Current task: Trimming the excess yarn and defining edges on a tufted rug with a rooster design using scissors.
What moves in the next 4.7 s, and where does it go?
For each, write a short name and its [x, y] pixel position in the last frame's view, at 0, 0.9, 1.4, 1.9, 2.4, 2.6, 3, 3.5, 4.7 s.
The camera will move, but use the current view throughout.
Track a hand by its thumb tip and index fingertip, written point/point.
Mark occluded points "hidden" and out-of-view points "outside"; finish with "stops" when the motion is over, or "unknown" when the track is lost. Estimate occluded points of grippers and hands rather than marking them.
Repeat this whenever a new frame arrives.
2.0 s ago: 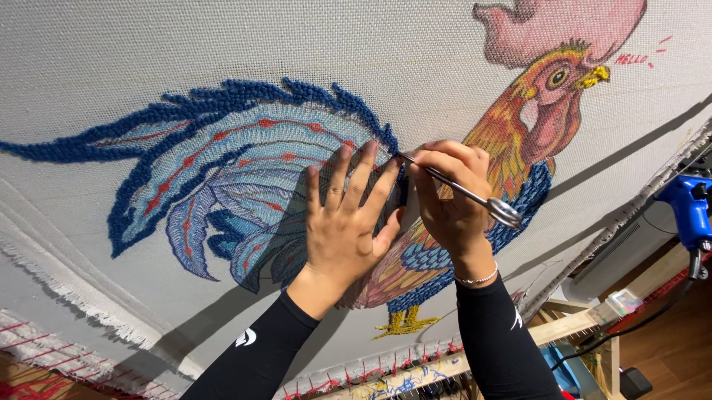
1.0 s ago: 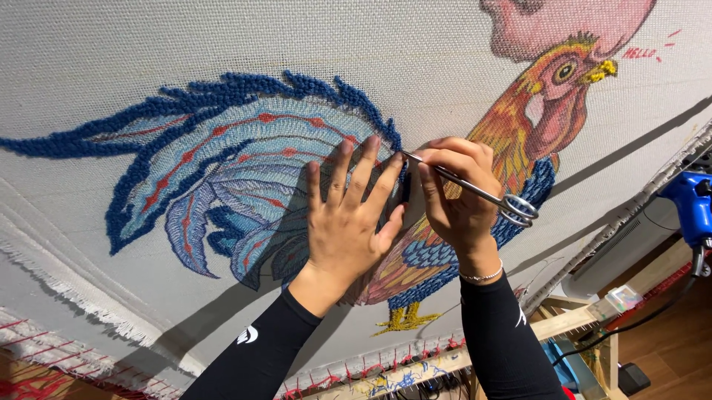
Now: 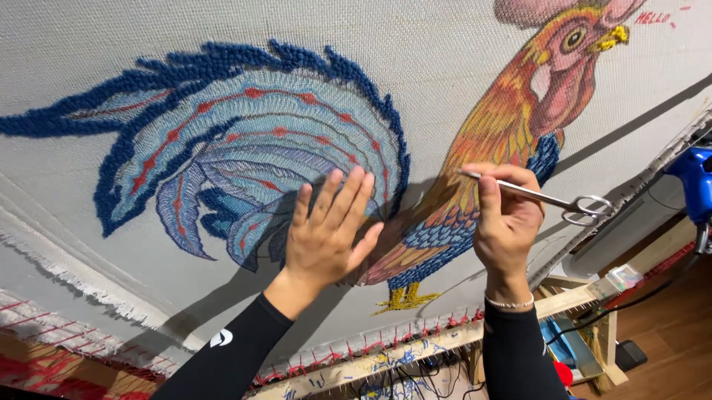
silver metal scissors: [541, 197] [491, 243] [470, 249] [457, 244] [451, 248] [448, 249] [454, 249] stops
left hand: [377, 222]/[368, 178] [393, 257]/[397, 222] [402, 248]/[402, 219] [406, 217]/[383, 190] [401, 213]/[378, 189] stops
right hand: [487, 180]/[492, 173] [466, 236]/[460, 229] [438, 229]/[441, 222] [427, 225]/[435, 222] [420, 226]/[426, 222] [416, 226]/[419, 221] [420, 226]/[426, 221] stops

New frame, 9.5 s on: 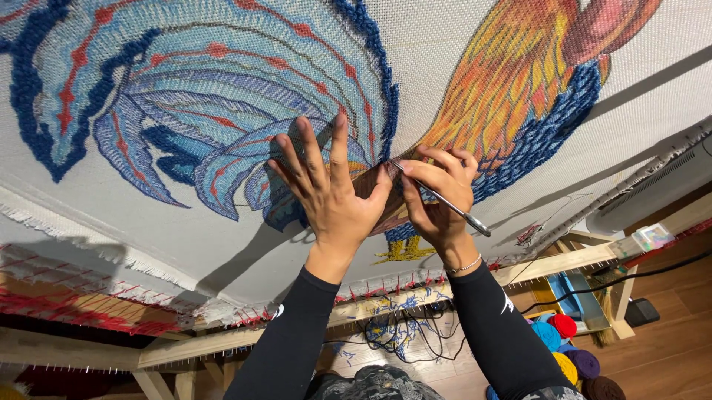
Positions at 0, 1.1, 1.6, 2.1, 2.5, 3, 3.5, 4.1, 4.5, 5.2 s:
silver metal scissors: [443, 199] [442, 202] [442, 204] [438, 201] [440, 200] [440, 197] [445, 196] [456, 194] [456, 189] [499, 186]
left hand: [383, 166]/[340, 120] [381, 160]/[342, 119] [383, 160]/[343, 119] [383, 157]/[343, 118] [383, 159]/[342, 117] [385, 158]/[345, 115] [386, 159]/[347, 117] [392, 158]/[350, 115] [392, 160]/[348, 118] [319, 216]/[258, 193]
right hand: [404, 175]/[408, 168] [405, 177]/[408, 169] [403, 176]/[407, 170] [400, 173]/[402, 165] [401, 174]/[404, 166] [401, 172]/[404, 164] [407, 173]/[410, 167] [416, 167]/[420, 161] [416, 160]/[422, 154] [455, 163]/[461, 153]

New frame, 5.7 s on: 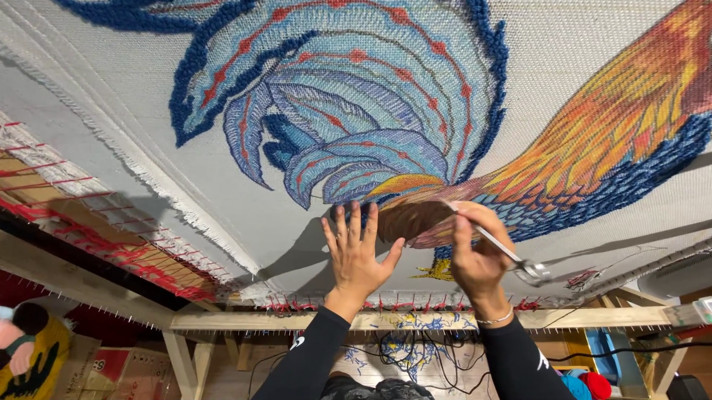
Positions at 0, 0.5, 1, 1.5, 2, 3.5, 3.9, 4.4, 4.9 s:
silver metal scissors: [497, 243] [438, 248] [423, 260] [428, 255] [427, 253] [439, 244] [433, 232] stops
left hand: [400, 240]/[373, 204] [387, 254]/[361, 219] [366, 226]/[350, 212] [366, 204]/[358, 203] [365, 214]/[358, 213] [373, 214]/[362, 222] [386, 195]/[371, 187] [388, 190]/[349, 159] [388, 186]/[345, 154]
right hand: [459, 218]/[464, 209] [410, 220]/[411, 214] [399, 240]/[399, 235] [403, 235]/[404, 230] [401, 233]/[403, 226] [410, 218]/[414, 214] [407, 205]/[409, 198] [400, 202]/[402, 196] [401, 204]/[403, 197]

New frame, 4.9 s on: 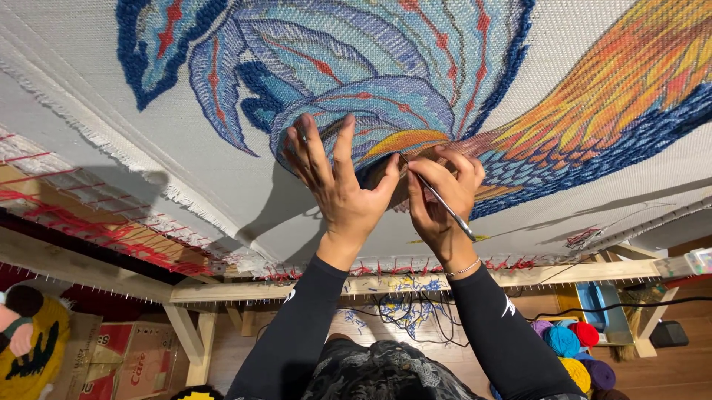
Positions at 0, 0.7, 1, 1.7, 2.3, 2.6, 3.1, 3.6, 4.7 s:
silver metal scissors: [442, 202] [453, 218] [442, 230] [404, 236] [398, 221] stops
left hand: [395, 155]/[348, 120] [391, 176]/[344, 139] [371, 192]/[335, 152] [369, 192]/[348, 150] [362, 179]/[346, 143] stops
right hand: [409, 173]/[412, 166] [422, 189]/[426, 182] [417, 205]/[419, 199] [385, 214]/[386, 207] [377, 197]/[379, 189] stops

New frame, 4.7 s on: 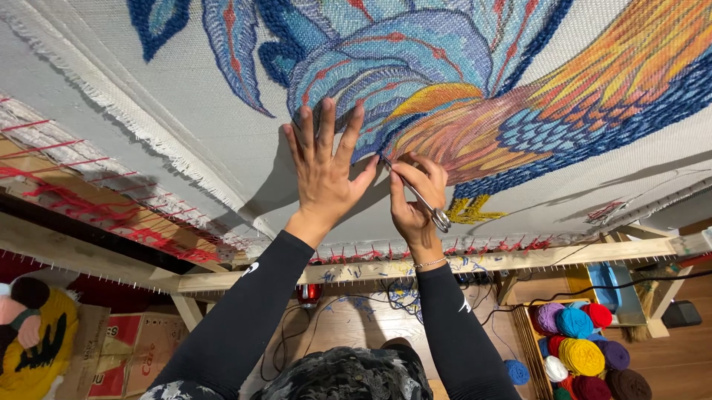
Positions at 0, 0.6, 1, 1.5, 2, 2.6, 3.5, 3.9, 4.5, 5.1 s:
silver metal scissors: [418, 197] [418, 195] [422, 199] [414, 193] [416, 196] [414, 194] [416, 196] [432, 200] [427, 200] [424, 200]

